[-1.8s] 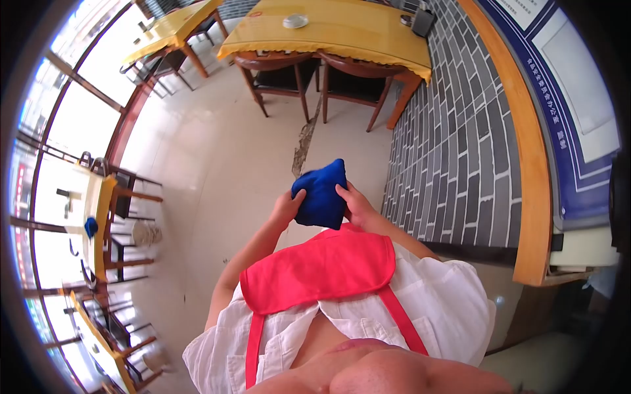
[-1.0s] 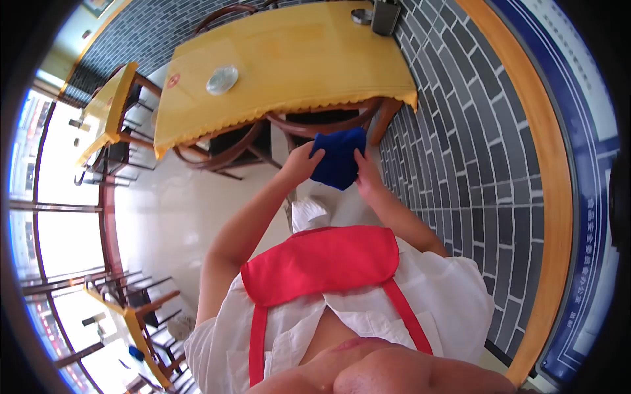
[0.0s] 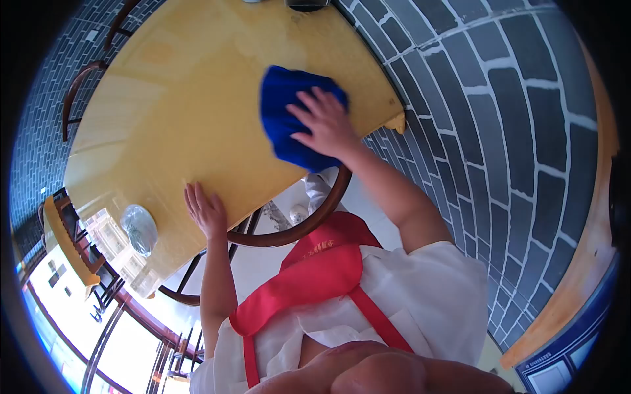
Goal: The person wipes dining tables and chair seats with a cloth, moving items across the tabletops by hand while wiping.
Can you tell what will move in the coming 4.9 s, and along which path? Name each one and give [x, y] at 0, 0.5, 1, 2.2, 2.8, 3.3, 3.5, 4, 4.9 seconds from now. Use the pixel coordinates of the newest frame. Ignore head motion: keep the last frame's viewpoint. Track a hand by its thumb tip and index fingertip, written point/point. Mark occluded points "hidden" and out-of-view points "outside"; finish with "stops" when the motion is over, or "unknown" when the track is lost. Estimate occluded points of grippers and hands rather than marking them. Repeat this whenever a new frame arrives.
blue cloth: [299, 116] [296, 69] [188, 59] [141, 92] [157, 150] [220, 79] [161, 187] [253, 102] [316, 113]
left hand: [212, 194]/[196, 183] [212, 196]/[196, 183] [214, 197]/[197, 183] [217, 201]/[200, 185] [215, 199]/[197, 184] [186, 220]/[163, 206] [135, 250]/[118, 255] [140, 239]/[137, 232] [134, 253]/[134, 241]
right hand: [295, 132]/[294, 104] [295, 83]/[282, 63] [175, 75]/[168, 58] [134, 104]/[130, 94] [163, 173]/[148, 169] [206, 95]/[199, 80] [165, 214]/[153, 203] [234, 103]/[244, 84] [294, 119]/[303, 98]

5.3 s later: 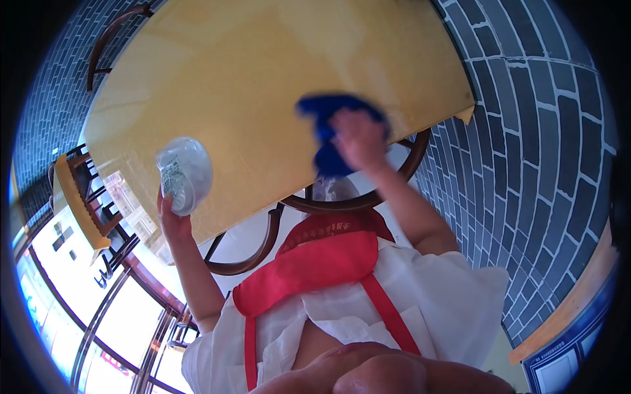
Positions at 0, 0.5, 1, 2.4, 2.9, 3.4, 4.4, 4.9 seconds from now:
blue cloth: [345, 130] [293, 140] [427, 84] [221, 176] [160, 245] [146, 237] [185, 231] [123, 137]
plastic-wrapped white tableware set: [184, 175] [211, 129] [242, 94] [276, 55] stops
left hand: [167, 195]/[167, 178] [186, 147]/[187, 130] [220, 104]/[207, 97] [246, 203]/[222, 183] [182, 281]/[169, 280] [168, 276]/[157, 271] [131, 256]/[126, 250] [106, 216]/[104, 205]
right hand: [337, 139]/[335, 122] [278, 172]/[271, 150] [422, 78]/[429, 64] [231, 198]/[216, 186] [162, 249]/[150, 244] [146, 241]/[136, 235] [183, 226]/[181, 218] [117, 137]/[118, 123]

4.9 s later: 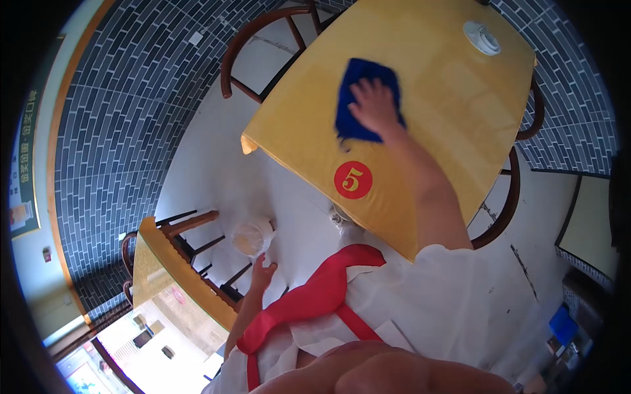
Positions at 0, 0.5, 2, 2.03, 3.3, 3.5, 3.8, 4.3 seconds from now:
blue cloth: [369, 100] [441, 182] [373, 18] [367, 22] [346, 49] [383, 48] [421, 141] [320, 81]
left hand: [275, 266]/[263, 254] [245, 152]/[238, 135] [280, 111]/[275, 89] [280, 110]/[276, 89] [236, 46]/[235, 32] [250, 35]/[251, 22] [259, 31]/[263, 19] [254, 37]/[263, 21]
right hand: [352, 105]/[356, 85] [434, 183]/[443, 165] [353, 20]/[354, 10] [345, 24]/[346, 14] [337, 30]/[356, 28] [377, 29]/[395, 30] [427, 125]/[443, 138] [330, 66]/[346, 75]

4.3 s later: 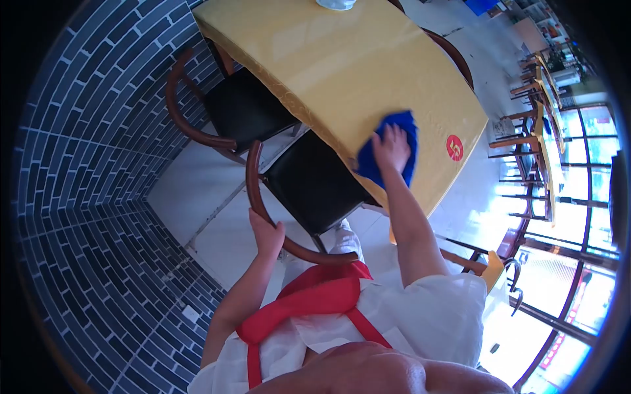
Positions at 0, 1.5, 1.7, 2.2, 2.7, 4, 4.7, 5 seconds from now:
blue cloth: [389, 150] [400, 69] [453, 116] [444, 175] [455, 160] [454, 160] [324, 112] [246, 111]
left hand: [279, 221]/[250, 208] [219, 126]/[218, 119] [213, 129]/[212, 122] [216, 127]/[216, 120] [216, 128]/[216, 121] [216, 128]/[217, 119] [213, 116]/[216, 103] [176, 98]/[165, 87]
right hand: [375, 135]/[389, 125] [392, 55]/[401, 51] [450, 100]/[461, 103] [454, 161]/[465, 169] [463, 143]/[472, 150] [463, 143]/[473, 153] [315, 103]/[325, 101] [242, 93]/[252, 94]

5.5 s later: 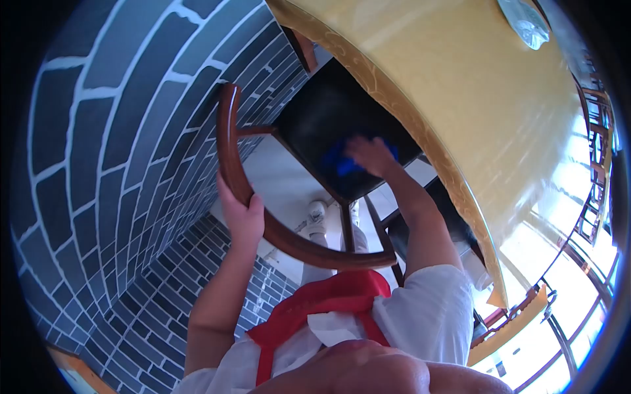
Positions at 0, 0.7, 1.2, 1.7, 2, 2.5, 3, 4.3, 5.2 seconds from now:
blue cloth: [355, 158] [333, 171] [399, 143] [417, 186] [419, 239] [414, 237] hidden [471, 290] [470, 345]
left hand: [256, 197]/[221, 171] [253, 197]/[219, 171] [254, 195]/[221, 171] [254, 191]/[222, 168] [254, 187]/[222, 166] [422, 298]/[433, 290] [422, 293]/[422, 289] [425, 295]/[422, 292] [454, 294]/[464, 290]
right hand: [357, 161]/[349, 149] [327, 178]/[317, 178] [399, 126]/[395, 116] [414, 198]/[408, 190] [416, 247]/[416, 236] [413, 236]/[403, 228] [464, 246]/[466, 239] [464, 290]/[469, 286] [476, 348]/[477, 341]

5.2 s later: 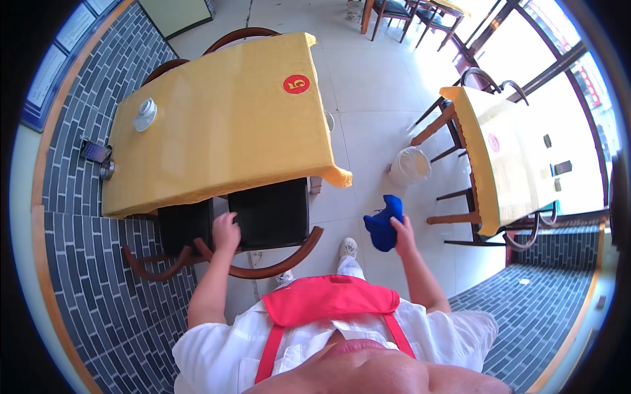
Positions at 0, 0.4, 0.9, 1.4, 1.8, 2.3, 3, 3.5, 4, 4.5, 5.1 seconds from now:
blue cloth: [385, 224] [375, 197] [309, 136] [293, 50] [302, 54] [327, 122] [510, 172] [520, 173] [516, 151] [531, 134] [560, 147]
left hand: [234, 226]/[234, 217] [370, 198]/[371, 175] [330, 152]/[327, 128] [310, 51]/[305, 43] [317, 64]/[315, 52] [335, 135]/[335, 125] [512, 156]/[505, 156] [521, 173]/[516, 168] [517, 126]/[518, 130] [532, 96]/[535, 102] [555, 111]/[555, 114]
right hand: [393, 217]/[395, 211] [393, 203]/[382, 185] [423, 212]/[420, 209] [432, 170]/[431, 170] [436, 181]/[435, 182] [434, 180]/[432, 179] [518, 175]/[509, 171] [516, 176]/[518, 172] [520, 172]/[516, 171] [534, 178]/[535, 172] [566, 178]/[565, 175]

